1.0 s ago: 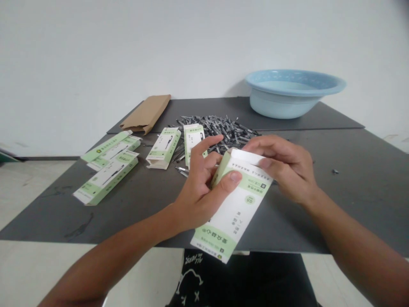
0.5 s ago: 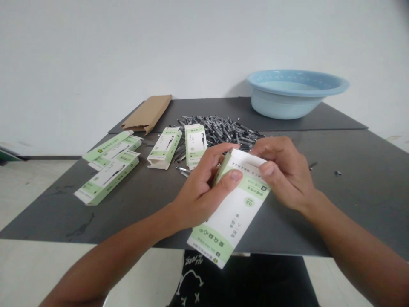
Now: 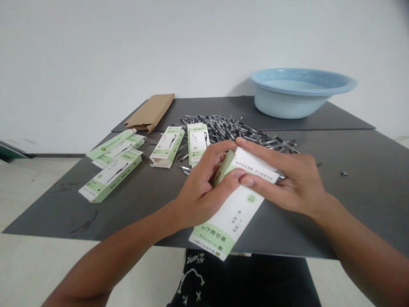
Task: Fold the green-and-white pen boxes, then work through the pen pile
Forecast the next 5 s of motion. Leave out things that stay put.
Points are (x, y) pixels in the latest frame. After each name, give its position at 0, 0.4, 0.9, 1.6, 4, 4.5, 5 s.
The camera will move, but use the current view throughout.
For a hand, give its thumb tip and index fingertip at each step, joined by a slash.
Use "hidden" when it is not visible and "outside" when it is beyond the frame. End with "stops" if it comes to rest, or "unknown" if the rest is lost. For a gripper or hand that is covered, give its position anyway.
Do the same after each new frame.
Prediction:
green-and-white pen box: (233, 203) (231, 200) (229, 197) (229, 195) (87, 146) (107, 170) (95, 172)
left hand: (243, 177)/(236, 148) (243, 165)/(231, 154) (237, 169)/(268, 190) (241, 201)/(258, 198) (82, 162)/(84, 144) (93, 186)/(98, 167) (123, 166)/(125, 161)
right hand: (243, 180)/(238, 144) (245, 171)/(232, 142) (244, 178)/(239, 152) (250, 194)/(249, 168) (259, 149)/(240, 143) (243, 161)/(234, 158) (253, 153)/(240, 155)

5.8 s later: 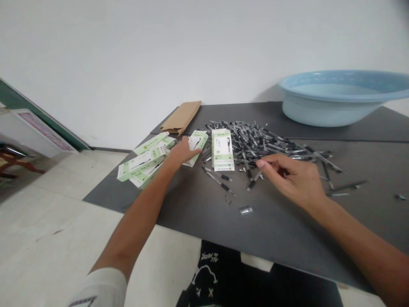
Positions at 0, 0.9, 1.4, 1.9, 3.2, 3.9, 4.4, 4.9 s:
green-and-white pen box: (196, 146) (246, 140) (279, 139) (265, 179) (271, 185) (247, 173) (283, 169) (259, 179)
left hand: (201, 150)/(189, 142) (241, 131)/(255, 129) (235, 132)/(254, 159) (245, 156)/(251, 168) (274, 188)/(271, 163) unknown
right hand: (259, 166)/(259, 165) (244, 185)/(260, 145) (279, 160)/(287, 137) (268, 160)/(265, 158) (290, 172)/(278, 150) (258, 183)/(255, 165) (283, 153)/(299, 150) (270, 163)/(263, 161)

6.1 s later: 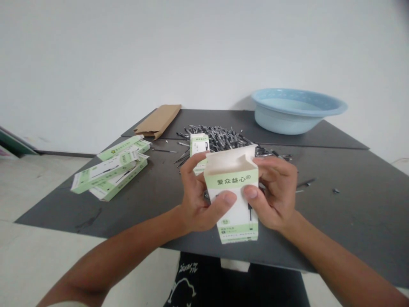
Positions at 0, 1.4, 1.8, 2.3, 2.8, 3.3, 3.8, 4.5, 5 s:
green-and-white pen box: (234, 196) (233, 215) (231, 216) (226, 208) (221, 211) (219, 204) (215, 202) (210, 203) (212, 203)
left hand: (236, 199)/(213, 157) (244, 198)/(224, 162) (243, 193)/(226, 158) (240, 194)/(229, 156) (236, 184)/(239, 182) (224, 172)/(252, 208) (227, 189)/(244, 210) (223, 186)/(241, 213) (223, 188)/(243, 211)
right hand: (241, 191)/(257, 162) (249, 172)/(240, 163) (241, 174)/(233, 164) (246, 172)/(231, 163) (242, 177)/(227, 162) (248, 170)/(234, 153) (243, 166)/(230, 155) (241, 169)/(230, 155) (244, 171)/(228, 158)

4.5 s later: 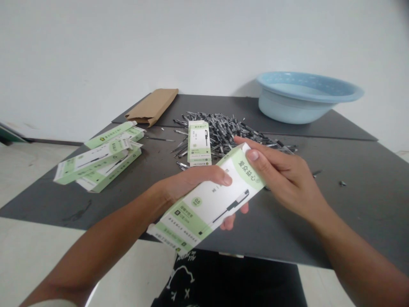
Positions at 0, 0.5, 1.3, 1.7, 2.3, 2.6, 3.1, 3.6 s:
green-and-white pen box: (212, 199) (213, 199) (217, 183) (217, 189) (224, 159) (227, 150) (98, 129) (92, 147)
left hand: (227, 179)/(246, 210) (229, 182)/(250, 208) (225, 206)/(252, 195) (227, 216)/(250, 197) (180, 103)/(212, 119) (233, 141)/(248, 145) (99, 151)/(93, 134) (59, 164)/(67, 145)
right hand: (248, 159)/(234, 143) (253, 162)/(233, 146) (243, 188)/(255, 153) (237, 205)/(262, 142) unknown

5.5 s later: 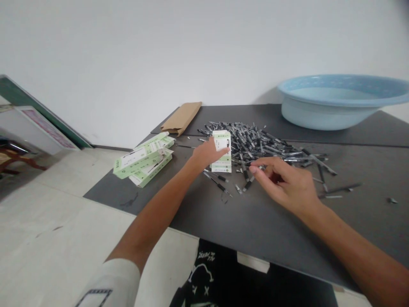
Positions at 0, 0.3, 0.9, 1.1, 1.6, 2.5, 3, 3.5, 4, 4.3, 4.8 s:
green-and-white pen box: (222, 151) (222, 148) (226, 131) (245, 154) (275, 145) (250, 176) (259, 191) (260, 195) (257, 196) (250, 197) (246, 200)
left hand: (230, 149)/(216, 141) (227, 146)/(214, 141) (221, 122)/(226, 127) (245, 140)/(258, 153) (234, 138)/(234, 154) unknown
right hand: (254, 172)/(254, 167) (255, 171)/(254, 167) (265, 161)/(267, 149) (257, 201)/(280, 125) (268, 164)/(274, 147) (254, 186)/(266, 165) (298, 177)/(288, 143) (278, 169)/(264, 153) (276, 189)/(262, 157) (259, 190)/(257, 151) (262, 157)/(251, 150)

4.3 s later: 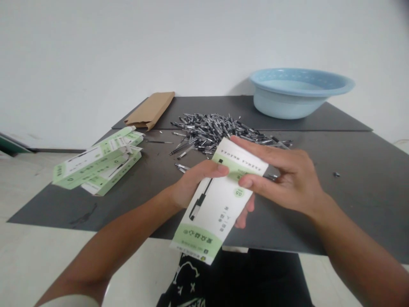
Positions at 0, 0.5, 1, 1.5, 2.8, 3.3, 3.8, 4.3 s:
green-and-white pen box: (219, 200) (217, 198) (213, 193) (206, 180) (236, 147) (221, 140) (207, 133) (209, 145)
left hand: (231, 169)/(251, 197) (227, 149)/(253, 176) (222, 135)/(251, 178) (223, 136)/(255, 180) (211, 175)/(213, 173) (211, 156)/(216, 169) (202, 123)/(227, 130) (196, 118)/(220, 130)
right hand: (235, 184)/(229, 140) (236, 148)/(226, 141) (238, 159)/(228, 135) (235, 165)/(233, 137) (225, 171)/(245, 154) (228, 169)/(247, 153) (221, 164)/(212, 171) (222, 183)/(241, 165)

